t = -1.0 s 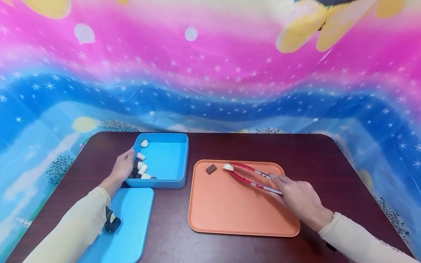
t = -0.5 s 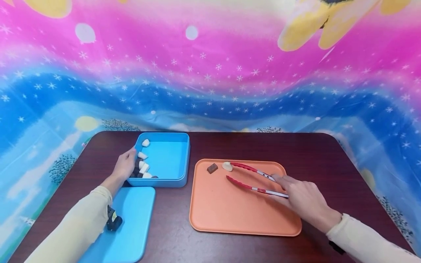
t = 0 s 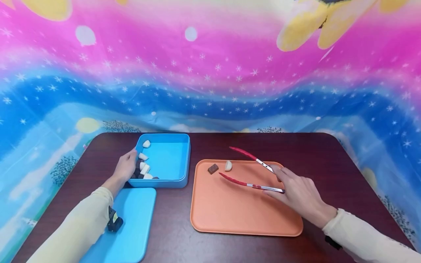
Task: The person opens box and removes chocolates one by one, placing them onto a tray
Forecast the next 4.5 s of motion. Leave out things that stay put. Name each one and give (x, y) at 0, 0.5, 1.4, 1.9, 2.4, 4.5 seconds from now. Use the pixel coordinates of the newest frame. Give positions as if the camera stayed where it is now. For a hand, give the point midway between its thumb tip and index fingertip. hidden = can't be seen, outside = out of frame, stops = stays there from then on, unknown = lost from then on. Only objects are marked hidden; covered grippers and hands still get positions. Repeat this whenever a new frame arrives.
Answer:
red-tipped metal tongs: (256, 174) (241, 168) (208, 162) (194, 156) (182, 159) (177, 171)
right hand: (270, 182) (251, 172) (217, 166) (205, 157) (191, 159) (184, 172)

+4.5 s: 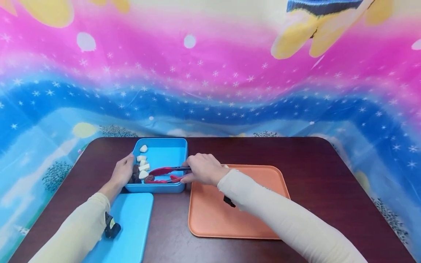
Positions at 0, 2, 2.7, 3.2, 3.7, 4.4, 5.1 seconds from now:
red-tipped metal tongs: (175, 175) (183, 168) (198, 163) (212, 165) (226, 171) (247, 182) (261, 189)
oval ridged brown chocolate: (149, 178) (154, 164) (169, 156) (183, 157) (196, 161) (215, 171) (231, 178)
right hand: (182, 176) (193, 172) (210, 167) (226, 170) (240, 177) (261, 188) (276, 196)

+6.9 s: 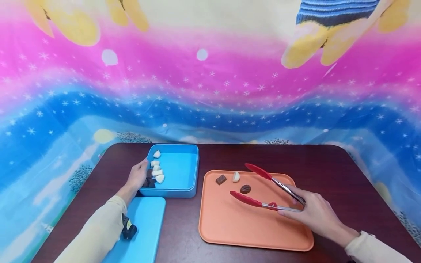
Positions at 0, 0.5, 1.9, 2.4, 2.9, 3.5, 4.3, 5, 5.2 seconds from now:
red-tipped metal tongs: (269, 192) (259, 186) (229, 178) (220, 177) (210, 171) (198, 169) (190, 165) (184, 167) (183, 169)
right hand: (284, 198) (275, 198) (239, 184) (229, 186) (219, 177) (207, 175) (197, 167) (191, 169) (192, 170)

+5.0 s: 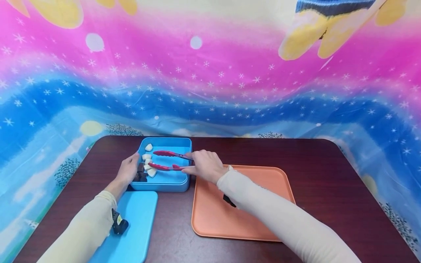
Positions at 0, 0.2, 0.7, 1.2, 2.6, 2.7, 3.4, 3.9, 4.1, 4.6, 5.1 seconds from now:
red-tipped metal tongs: (177, 161) (176, 164) (174, 165) (174, 166) (183, 158) (186, 157) (201, 156) (213, 160) (218, 163) (230, 169) (239, 181)
rectangular white chocolate: (147, 167) (147, 167) (147, 167) (147, 166) (151, 151) (154, 150) (169, 146) (180, 149) (184, 152) (196, 159) (205, 170)
right hand: (184, 164) (185, 165) (183, 167) (183, 168) (193, 162) (196, 161) (213, 163) (226, 167) (230, 170) (242, 177) (252, 188)

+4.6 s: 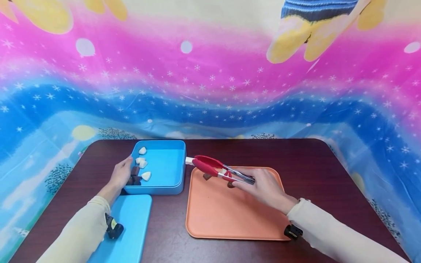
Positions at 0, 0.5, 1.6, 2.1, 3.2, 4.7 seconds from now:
red-tipped metal tongs: (223, 170) (232, 181) (236, 195) (236, 184) (199, 167) (158, 175)
rectangular white chocolate: (189, 161) (199, 171) (201, 191) stops
right hand: (234, 177) (244, 188) (247, 201) (246, 188) (211, 170) (169, 175)

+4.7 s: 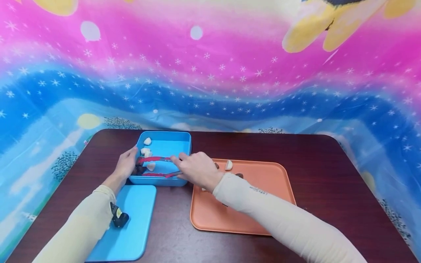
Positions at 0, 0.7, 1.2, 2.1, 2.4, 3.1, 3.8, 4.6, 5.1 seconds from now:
red-tipped metal tongs: (163, 167) (162, 166) (164, 166) (184, 162) (191, 161) (217, 164) (253, 183) (261, 207) (265, 202)
small dark chocolate: (141, 169) (141, 169) (145, 165) (157, 154) (163, 151) (189, 149) (223, 165) (227, 192) (231, 191)
right hand: (175, 168) (171, 168) (176, 169) (195, 167) (203, 168) (230, 173) (268, 192) (275, 214) (279, 209)

